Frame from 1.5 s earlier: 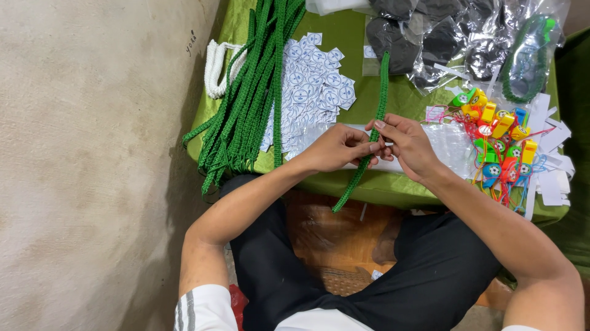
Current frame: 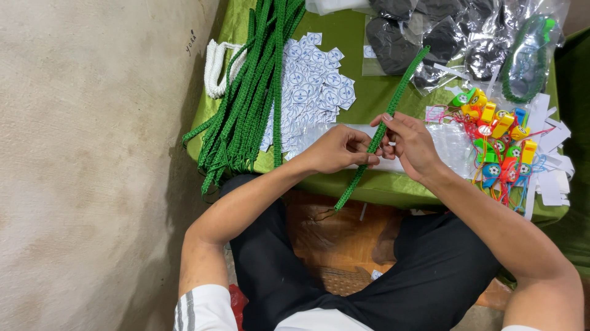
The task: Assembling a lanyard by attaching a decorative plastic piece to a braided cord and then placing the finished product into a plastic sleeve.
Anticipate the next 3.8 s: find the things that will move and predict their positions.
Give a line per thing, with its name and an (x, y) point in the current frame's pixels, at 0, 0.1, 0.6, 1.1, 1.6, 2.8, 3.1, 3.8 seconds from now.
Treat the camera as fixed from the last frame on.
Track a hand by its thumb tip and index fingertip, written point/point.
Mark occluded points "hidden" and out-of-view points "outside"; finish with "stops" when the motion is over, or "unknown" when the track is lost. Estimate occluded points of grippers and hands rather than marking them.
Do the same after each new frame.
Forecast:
green braided cord: (382, 129) (380, 130) (382, 129) (386, 127) (390, 123) (394, 114) stops
left hand: (373, 155)/(369, 157) (378, 154)/(375, 158) (374, 157)/(374, 154) (375, 153)/(370, 162) (382, 150)/(379, 168) (373, 154)/(370, 158) (378, 155)/(375, 160) (378, 152)/(376, 157)
right hand: (385, 116)/(375, 123) (383, 118)/(374, 127) (385, 116)/(375, 127) (390, 112)/(378, 122) (395, 107)/(382, 121) (391, 111)/(379, 122) stops

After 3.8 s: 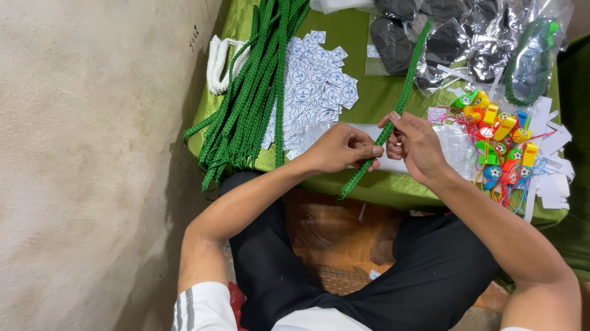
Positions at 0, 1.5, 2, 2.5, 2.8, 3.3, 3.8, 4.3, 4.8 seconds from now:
green braided cord: (399, 110) (404, 102) (404, 100) (408, 98) (408, 95) (410, 87) (409, 80) (416, 77) (414, 78)
left hand: (381, 152)/(379, 157) (379, 172)/(386, 154) (378, 165)/(380, 155) (381, 162)/(381, 156) (375, 177)/(384, 157) (372, 156)/(375, 145) (368, 148)/(375, 137) (386, 157)/(385, 150) (381, 166)/(378, 161)
right hand: (392, 113)/(381, 124) (395, 111)/(383, 120) (393, 113)/(381, 122) (399, 109)/(386, 119) (399, 109)/(387, 118) (384, 117)/(383, 125) (390, 124)/(381, 121) (392, 117)/(382, 114) (392, 112)/(384, 110)

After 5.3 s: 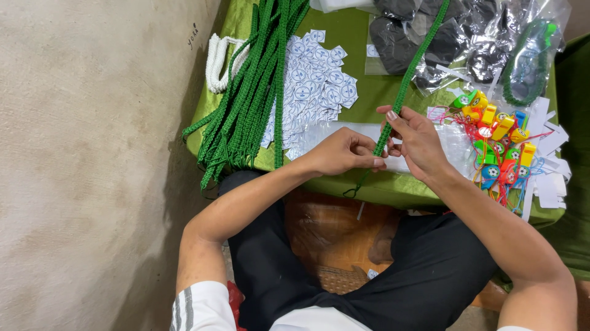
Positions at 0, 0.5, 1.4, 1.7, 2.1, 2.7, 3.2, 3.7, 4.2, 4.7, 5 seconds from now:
green braided cord: (407, 80) (403, 84) (400, 88) (400, 91) (399, 96) (397, 102) (396, 106) (394, 110) (391, 115) (390, 120) (390, 122)
left hand: (380, 162)/(380, 163) (385, 158)/(381, 167) (381, 166)/(379, 158) (382, 161)/(383, 156) (378, 171)/(380, 156) (378, 167)/(380, 154) (381, 165)/(380, 157) (383, 155)/(383, 158) (383, 147)/(381, 161) (382, 153)/(380, 159) (380, 157)/(381, 159)

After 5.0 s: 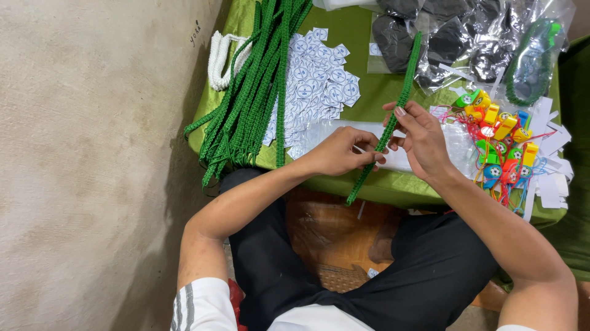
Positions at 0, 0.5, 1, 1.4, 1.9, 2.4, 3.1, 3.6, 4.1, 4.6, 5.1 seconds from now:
green braided cord: (393, 120) (388, 124) (386, 127) (385, 129) (383, 132) (383, 131) (383, 132) (384, 128) (383, 128) (386, 122) (387, 121)
left hand: (383, 155)/(384, 157) (381, 150)/(378, 158) (382, 148)/(376, 159) (382, 149)/(380, 156) (381, 151)/(379, 159) (382, 154)/(381, 153) (382, 152)/(381, 158) (383, 152)/(382, 156) (383, 154)/(382, 158) (383, 144)/(380, 161) (383, 141)/(382, 164)
right hand: (396, 109)/(387, 109) (391, 115)/(385, 114) (387, 118)/(382, 115) (390, 115)/(383, 116) (389, 116)/(384, 107) (384, 122)/(385, 102) (388, 120)/(384, 104) (382, 125)/(383, 108) (378, 132)/(381, 111) (377, 132)/(379, 111) (380, 127)/(382, 111)

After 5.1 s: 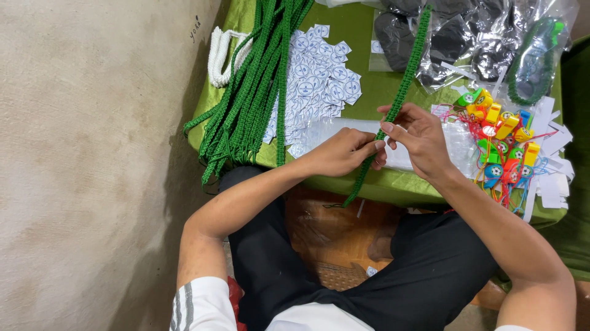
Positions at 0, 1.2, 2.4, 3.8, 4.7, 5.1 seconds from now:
green braided cord: (389, 120) (386, 125) (383, 129) stops
left hand: (384, 140)/(383, 163) (386, 144)/(381, 162) (384, 146)/(379, 157) (384, 141)/(385, 146) (388, 152)/(387, 147) (386, 149)/(383, 149)
right hand: (382, 125)/(383, 109) (384, 123)/(382, 115) (384, 126)/(381, 125) (390, 126)/(385, 129) (397, 120)/(387, 122) (392, 123)/(385, 126)

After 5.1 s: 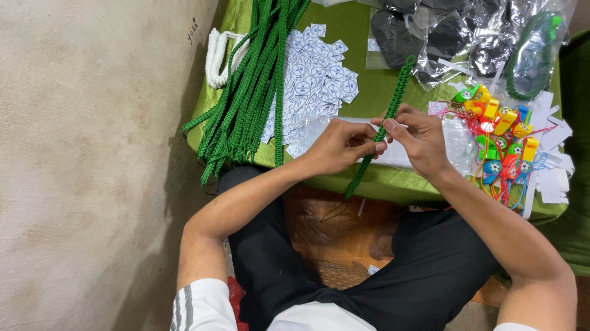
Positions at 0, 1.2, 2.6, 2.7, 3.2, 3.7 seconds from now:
green braided cord: (383, 131) (379, 135) (376, 137) (374, 140) (370, 154) (384, 145)
left hand: (382, 147)/(380, 147) (380, 143)/(383, 142) (381, 138)/(383, 141) (382, 146)/(385, 142) (374, 169)/(378, 156) (388, 148)/(395, 136)
right hand: (389, 121)/(383, 124) (388, 121)/(385, 127) (380, 125)/(378, 134) (379, 127)/(378, 134) (370, 141)/(370, 149) (389, 132)/(386, 133)

